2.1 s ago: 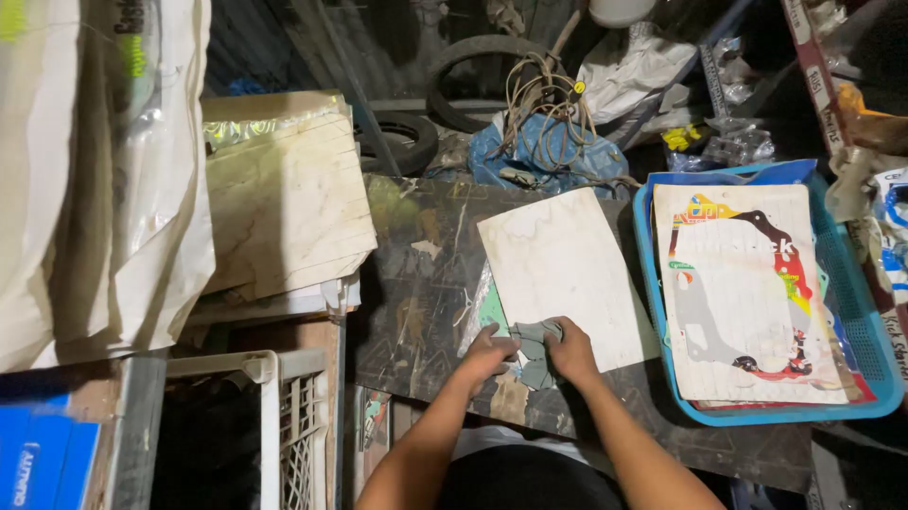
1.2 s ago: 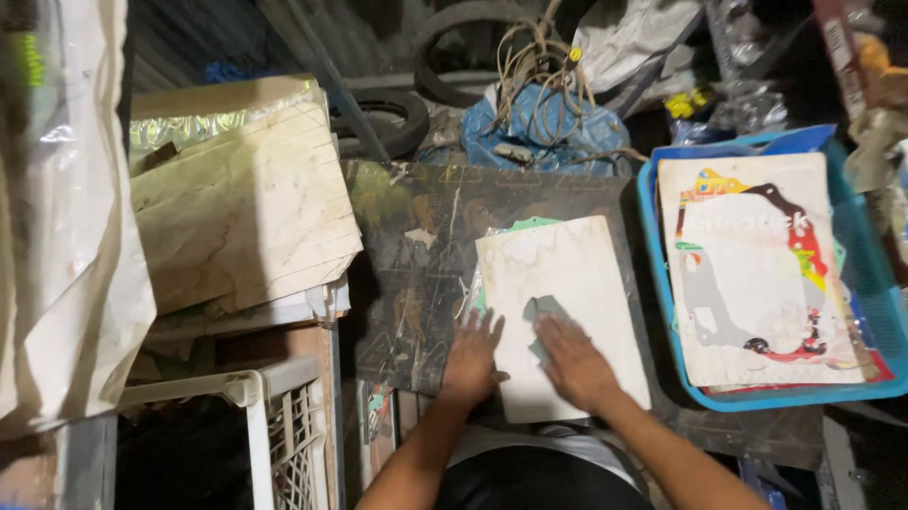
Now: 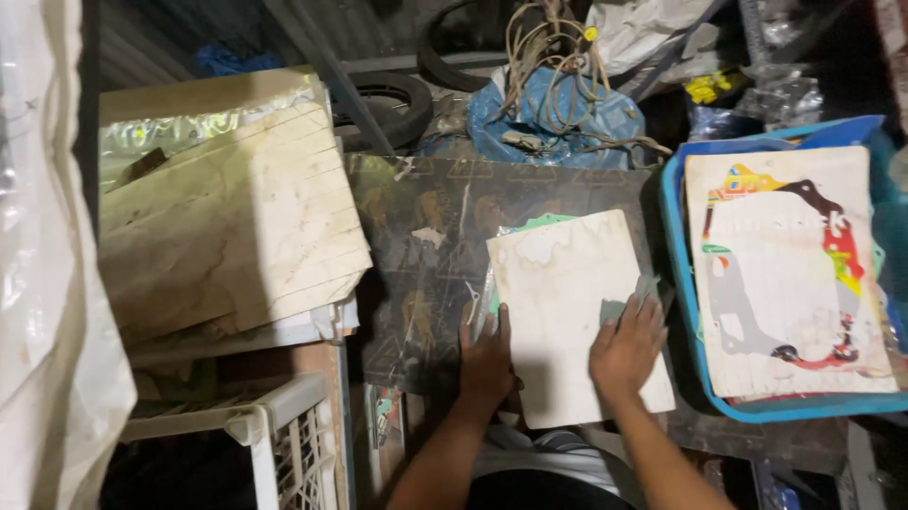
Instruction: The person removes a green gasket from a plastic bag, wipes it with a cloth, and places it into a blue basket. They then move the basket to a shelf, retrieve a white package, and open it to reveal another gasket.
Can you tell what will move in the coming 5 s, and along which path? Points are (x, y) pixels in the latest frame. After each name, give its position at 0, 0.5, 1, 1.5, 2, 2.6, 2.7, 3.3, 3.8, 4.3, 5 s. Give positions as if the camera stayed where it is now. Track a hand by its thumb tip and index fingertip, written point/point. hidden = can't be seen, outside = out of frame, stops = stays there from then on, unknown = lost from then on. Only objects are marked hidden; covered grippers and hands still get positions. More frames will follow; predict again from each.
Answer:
Anti-Stick gasket package with white back: (579, 317) (570, 324) (536, 330) (884, 323) (785, 281) (798, 273) stops
grey cloth: (629, 305) (635, 354) (599, 399) outside (700, 359) (677, 346) (695, 369) (567, 358) (553, 368) (569, 374) (564, 393)
bunch of green gaskets: (532, 227) (532, 227) (532, 227) (532, 227) (532, 227) (543, 283) (538, 281) (548, 277) (542, 285) (535, 292) (544, 293)
clear plastic bag: (705, 389) (705, 389) (705, 389) (705, 389) (705, 389) (705, 389) (705, 389) (557, 322) (549, 325) (555, 339) (550, 347)
left hand: (503, 363)/(506, 306) (513, 376)/(505, 316) (483, 333)/(453, 318) (800, 329)/(772, 283) (662, 340)/(635, 307) (597, 354)/(590, 347) (590, 352)/(583, 347) (492, 316)/(474, 295) (502, 311)/(489, 309) (491, 332)/(474, 309) (509, 322)/(495, 319)
right hand: (607, 323)/(635, 295) (627, 364)/(642, 336) (586, 341)/(603, 326) outside (721, 338)/(727, 300) (671, 346)/(685, 303) (688, 350)/(705, 315) (593, 333)/(615, 313) (575, 324)/(592, 321) (591, 330)/(594, 322) (576, 353)/(579, 334)

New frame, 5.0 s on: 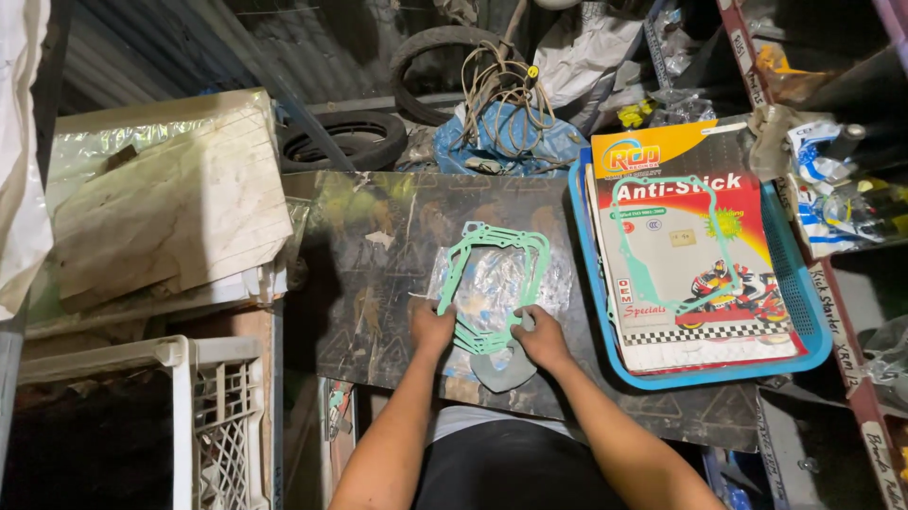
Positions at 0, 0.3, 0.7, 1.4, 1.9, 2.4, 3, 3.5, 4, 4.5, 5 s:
grey cloth: (504, 367) (504, 364) (506, 349) (498, 296) (484, 280) (529, 290) (532, 372) (534, 391) (511, 343) (488, 349) (492, 344)
bunch of green gaskets: (494, 286) (505, 286) (503, 274) (447, 261) (389, 272) (472, 281) (558, 335) (506, 336) (469, 290) (460, 281) (449, 295)
left hand: (452, 304)/(441, 304) (459, 291)/(458, 293) (452, 271)/(451, 284) (400, 264)/(437, 271) (383, 220)/(423, 254) (454, 209)/(492, 242) (531, 267)/(533, 258) (495, 275)/(494, 284) (474, 260)/(470, 253) (480, 256)/(480, 245) (489, 278)/(484, 253)
right hand: (511, 328)/(516, 313) (514, 323)/(516, 314) (521, 291)/(514, 292) (502, 252)/(505, 248) (489, 263)/(480, 240) (547, 270)/(563, 234) (518, 319)/(522, 296) (508, 308)/(513, 292) (512, 255)/(519, 247) (484, 262)/(495, 250) (487, 252)/(486, 257)

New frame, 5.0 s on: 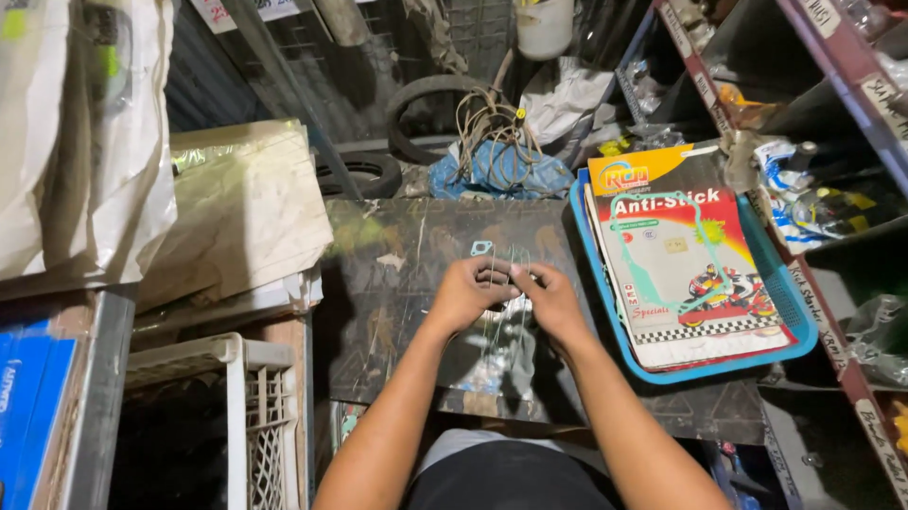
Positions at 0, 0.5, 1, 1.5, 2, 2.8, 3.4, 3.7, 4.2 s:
grey cloth: (521, 357) (563, 339) (614, 356) (629, 369) (634, 353) (617, 290) (553, 306) (520, 336) (545, 314)
bunch of green gaskets: (502, 297) (503, 289) (546, 305) (585, 326) (545, 318) (430, 259) (454, 263) (499, 273) (435, 258)
left hand: (517, 293)/(509, 272) (482, 252)/(481, 249) (549, 277)/(542, 271) (560, 282)/(558, 284) (502, 271)/(505, 275) (386, 220)/(394, 221) (444, 223)/(464, 233) (495, 245)/(506, 262) (427, 231)/(460, 242)
right hand: (514, 270)/(511, 276) (567, 250)/(548, 258) (587, 278)/(570, 280) (618, 289)/(598, 295) (610, 295)/(589, 312) (655, 217)/(633, 226) (535, 229)/(524, 238) (503, 254)/(506, 272) (541, 242)/(536, 249)

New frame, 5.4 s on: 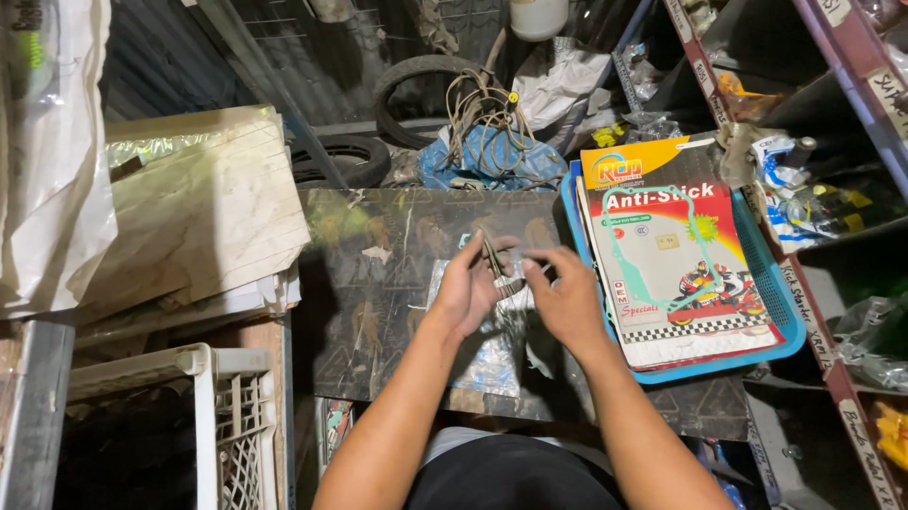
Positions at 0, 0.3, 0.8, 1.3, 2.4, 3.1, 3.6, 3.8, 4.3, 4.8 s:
grey cloth: (539, 344) (537, 357) (525, 357) (525, 369) (554, 378) (553, 374) (541, 353) (538, 364) (522, 355) (543, 341)
bunch of green gaskets: (497, 269) (494, 265) (495, 262) (485, 269) (505, 281) (509, 287) (486, 284) (495, 269) (488, 257) (497, 264)
left hand: (480, 228)/(513, 238) (479, 233)/(489, 234) (495, 237)/(505, 227) (483, 234)/(500, 234) (504, 252)/(518, 241) (500, 272)/(509, 262) (487, 255)/(501, 248) (488, 234)/(513, 239) (482, 232)/(488, 239) (491, 230)/(514, 232)
right hand: (528, 266)/(524, 257) (505, 302)/(516, 280) (515, 289)/(505, 291) (509, 298)/(498, 295) (519, 335)/(515, 315) (517, 316)/(509, 316) (531, 282)/(520, 279) (514, 288)/(499, 288) (515, 287)/(508, 279) (540, 270)/(535, 266)

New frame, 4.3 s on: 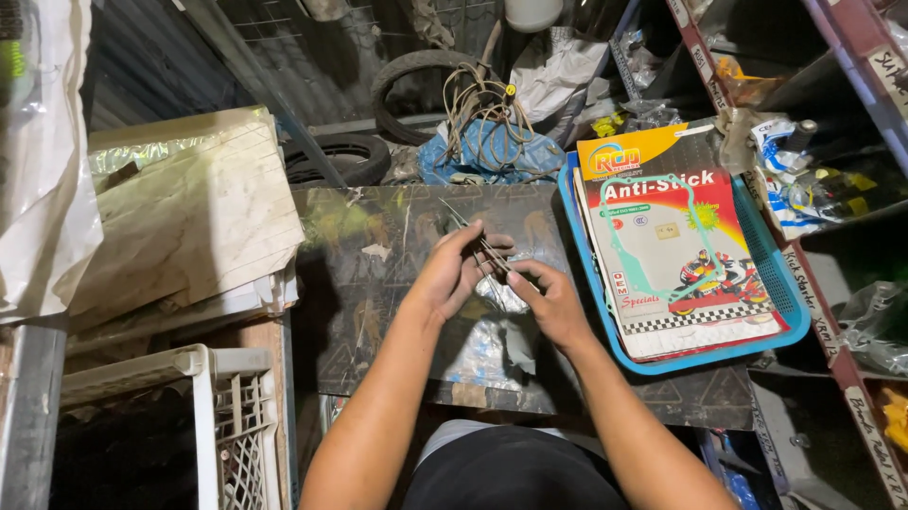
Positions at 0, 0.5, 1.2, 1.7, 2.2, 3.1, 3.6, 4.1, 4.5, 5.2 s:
grey cloth: (519, 344) (540, 330) (553, 345) (561, 320) (543, 331) (558, 318) (564, 343) (580, 353) (620, 355) (623, 358)
bunch of green gaskets: (482, 248) (492, 255) (501, 245) (502, 230) (492, 241) (503, 240) (502, 248) (534, 276) (552, 282) (554, 296)
left hand: (476, 223)/(483, 230) (484, 221)/(508, 222) (511, 225)/(517, 204) (543, 255)/(521, 199) (559, 272)/(547, 237) (554, 267)/(550, 232) (509, 224)/(529, 228) (533, 244)/(541, 244) (557, 263)/(546, 245) (550, 272)/(533, 250)
right hand: (510, 277)/(503, 269) (535, 259)/(530, 256) (533, 283)/(525, 274) (550, 259)/(552, 233) (540, 239)/(542, 232) (559, 238)/(551, 230) (539, 283)/(535, 268) (559, 297)/(546, 295) (597, 305)/(584, 303) (603, 302)/(593, 301)

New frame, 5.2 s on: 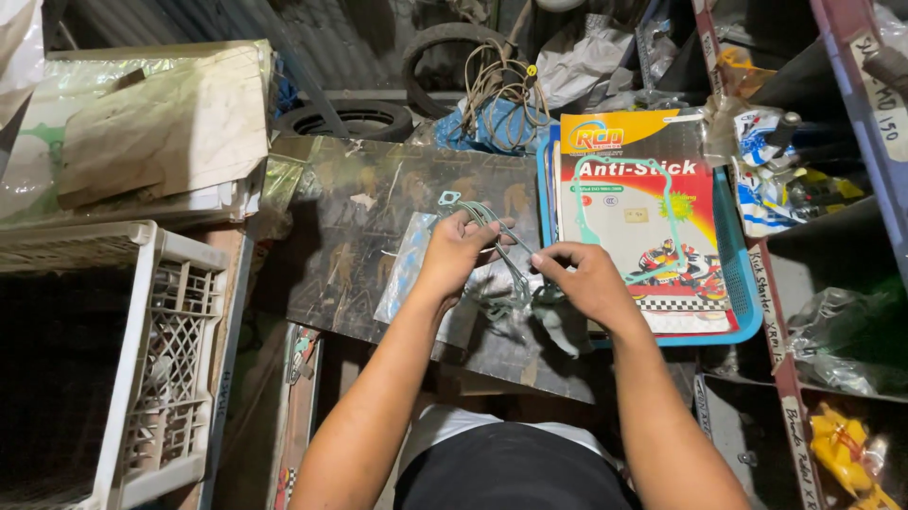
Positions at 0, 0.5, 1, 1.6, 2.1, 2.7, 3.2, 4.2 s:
grey cloth: (550, 320) (531, 319) (497, 282) (470, 254) (446, 261) (454, 263) (479, 262) (472, 235)
bunch of green gaskets: (497, 252) (478, 240) (441, 214) (415, 192) (443, 178) (440, 180) (442, 184) (443, 192)
left hand: (494, 227)/(488, 208) (472, 218)/(466, 194) (428, 190)/(438, 169) (419, 168)/(425, 153) (439, 166)/(439, 146) (436, 167)/(441, 150) (453, 168)/(452, 152) (444, 168)/(440, 161)
right hand: (540, 263)/(533, 263) (497, 271)/(494, 259) (505, 197)/(483, 206) (477, 180)/(469, 181) (446, 202)/(450, 185) (465, 196)/(459, 197) (472, 187)/(476, 183) (476, 172)/(477, 180)

